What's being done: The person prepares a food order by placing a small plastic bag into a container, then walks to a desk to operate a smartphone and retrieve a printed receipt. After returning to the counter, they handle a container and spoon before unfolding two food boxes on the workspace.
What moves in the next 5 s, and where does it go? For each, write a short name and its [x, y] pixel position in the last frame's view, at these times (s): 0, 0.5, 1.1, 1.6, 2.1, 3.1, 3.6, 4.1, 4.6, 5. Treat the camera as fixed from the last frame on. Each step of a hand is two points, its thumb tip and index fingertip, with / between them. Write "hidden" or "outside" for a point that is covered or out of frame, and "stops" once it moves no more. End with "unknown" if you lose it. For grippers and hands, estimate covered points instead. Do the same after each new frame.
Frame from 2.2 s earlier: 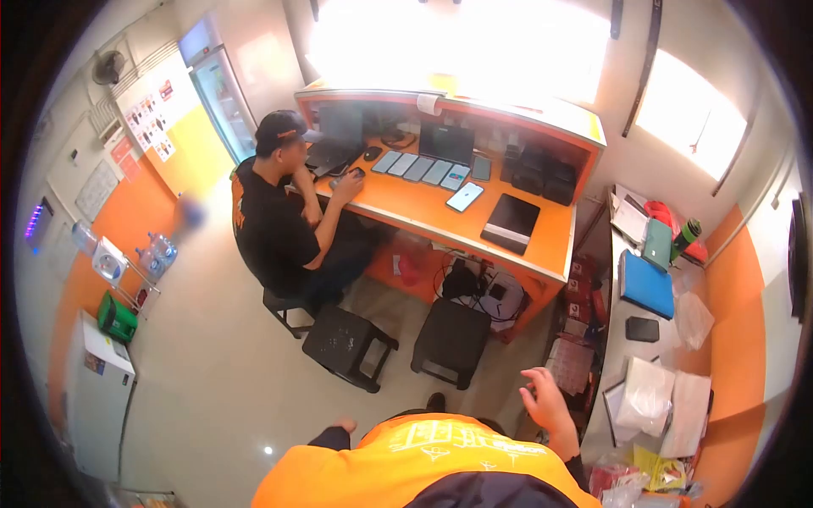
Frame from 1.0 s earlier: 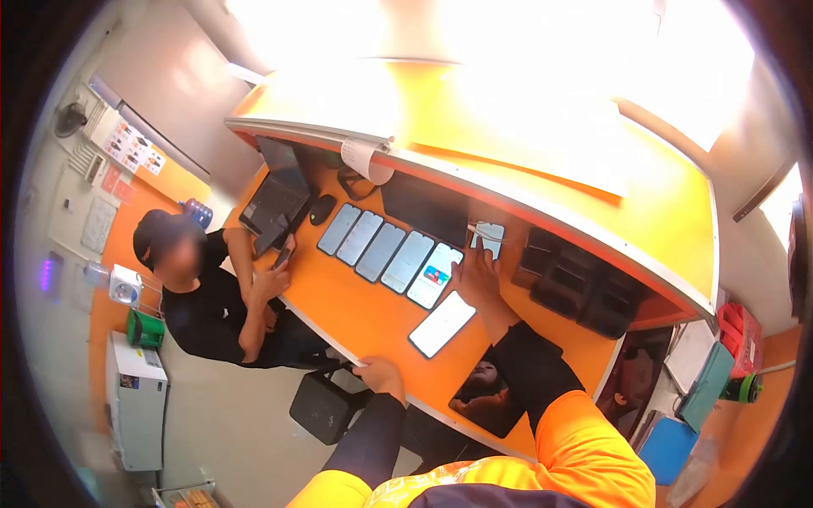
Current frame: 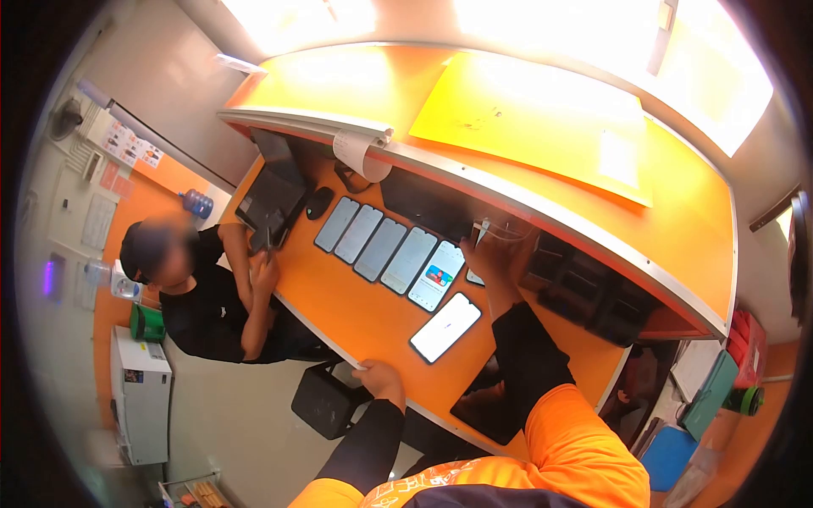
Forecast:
dark smartphone with notification list: [483, 257] [489, 290] stops
smartphone with white loading screen: [446, 328] [436, 341] stops
right hand: [465, 240]/[493, 214] [468, 281]/[493, 248] [464, 291]/[481, 258] [489, 317]/[500, 290] [491, 323]/[501, 309] [499, 332]/[504, 313] [499, 329]/[502, 314] [495, 326]/[498, 301] stops

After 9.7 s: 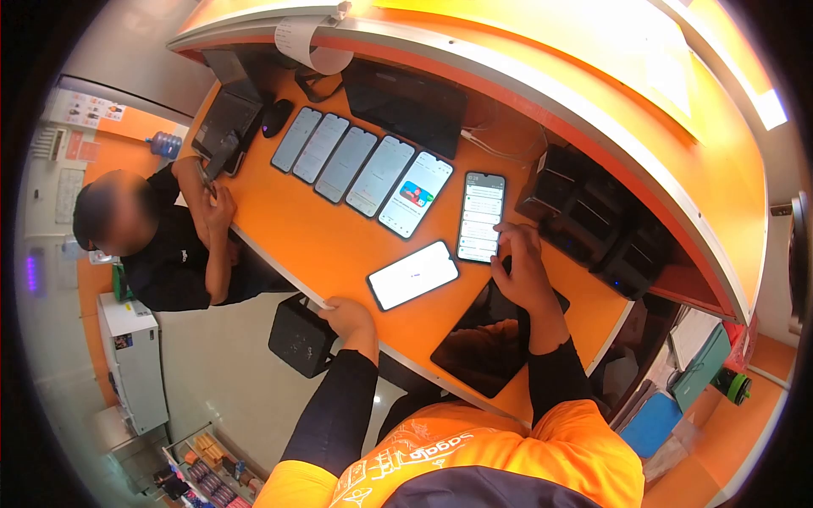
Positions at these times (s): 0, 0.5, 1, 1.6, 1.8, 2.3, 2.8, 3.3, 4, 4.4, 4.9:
right hand: [498, 257]/[500, 232] [498, 258]/[501, 232] [499, 257]/[500, 228] [499, 254]/[504, 217] [499, 254]/[504, 216] [502, 257]/[506, 220] [505, 260]/[513, 223] [477, 284]/[480, 248] [457, 269]/[464, 239] [483, 271]/[495, 251] [501, 268]/[514, 253]

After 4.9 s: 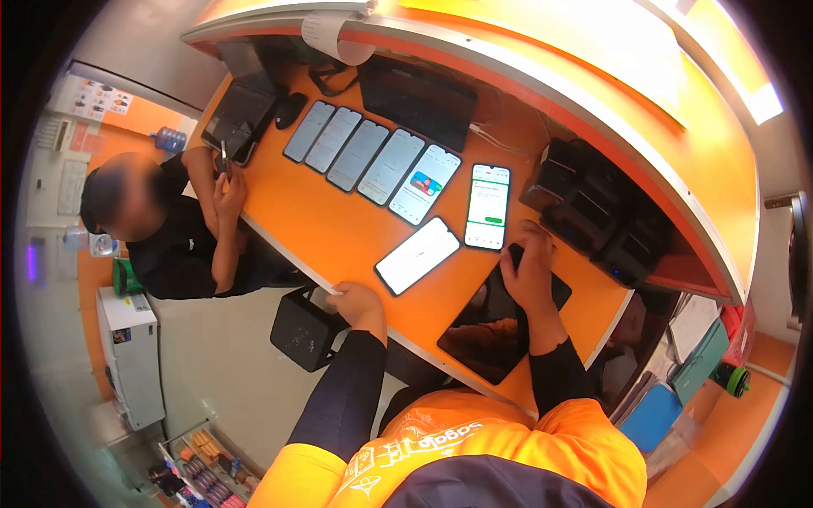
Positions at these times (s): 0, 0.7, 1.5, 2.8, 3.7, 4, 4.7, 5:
left hand: [335, 286]/[339, 295] [335, 285]/[340, 293] [335, 287]/[336, 295] [335, 286]/[336, 294] [334, 289]/[336, 298] [337, 283]/[334, 291] [393, 386]/[399, 388] [406, 391]/[409, 395]
right hand: [507, 253]/[519, 238] [525, 246]/[540, 234] [427, 162]/[442, 113] [452, 218]/[460, 193] [556, 238]/[577, 215] [587, 240]/[629, 203] [586, 240]/[619, 205] [599, 237]/[619, 208]

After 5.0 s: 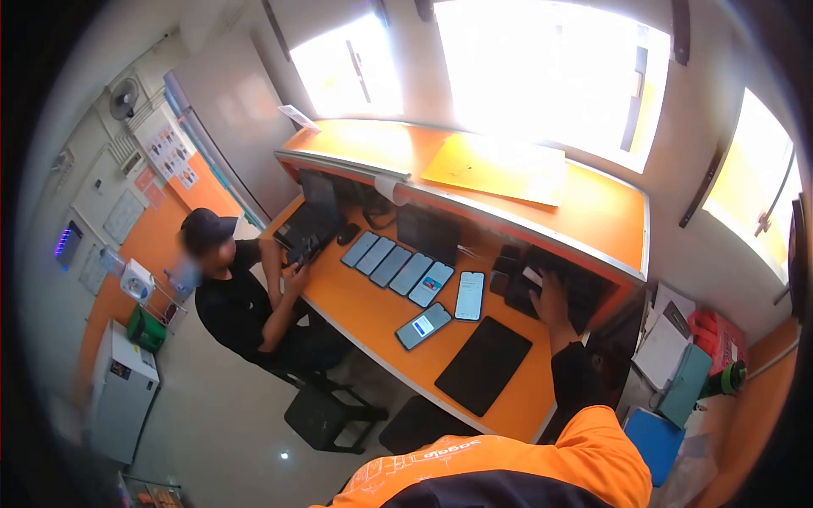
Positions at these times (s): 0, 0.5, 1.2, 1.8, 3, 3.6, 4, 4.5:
printed paper receipt: [532, 276] [538, 270] [539, 266] [541, 265] [548, 267] [554, 272] [551, 291] [527, 336]
left hand: [408, 441]/[410, 450] [477, 377]/[475, 368] [525, 321]/[526, 289] [523, 319]/[526, 287] [516, 320]/[529, 289] [515, 320]/[528, 289] unknown
right hand: [533, 291]/[542, 270] [548, 280]/[550, 271] [548, 271]/[550, 262] [549, 270]/[547, 263] [558, 275]/[557, 275] [564, 281]/[563, 280] [575, 307]/[571, 310] [544, 320]/[542, 318]

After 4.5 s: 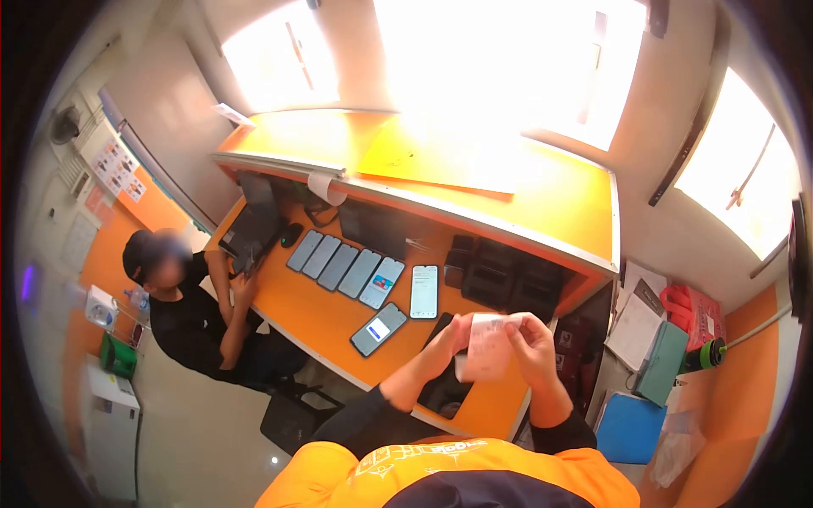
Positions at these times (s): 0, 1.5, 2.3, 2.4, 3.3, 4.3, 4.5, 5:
printed paper receipt: [488, 345] [415, 409] [436, 393] [444, 386] [339, 414] [296, 339] [297, 327] [300, 328]
torn-off receipt piece: hidden hidden [384, 468] [378, 474] [338, 487] [308, 389] [307, 371] [318, 366]
left hand: [467, 318]/[493, 316] [392, 408]/[385, 406] [400, 465]/[380, 453] [396, 461]/[382, 446] [331, 443]/[298, 398] [307, 351]/[272, 315] [307, 338]/[274, 304] [308, 343]/[288, 317]
right hand: [506, 328]/[503, 325] [419, 383]/[421, 382] [444, 357]/[453, 354] [446, 358]/[456, 355] [367, 399]/[346, 388] [375, 291]/[371, 293] [376, 278]/[374, 277] [362, 274]/[364, 259]

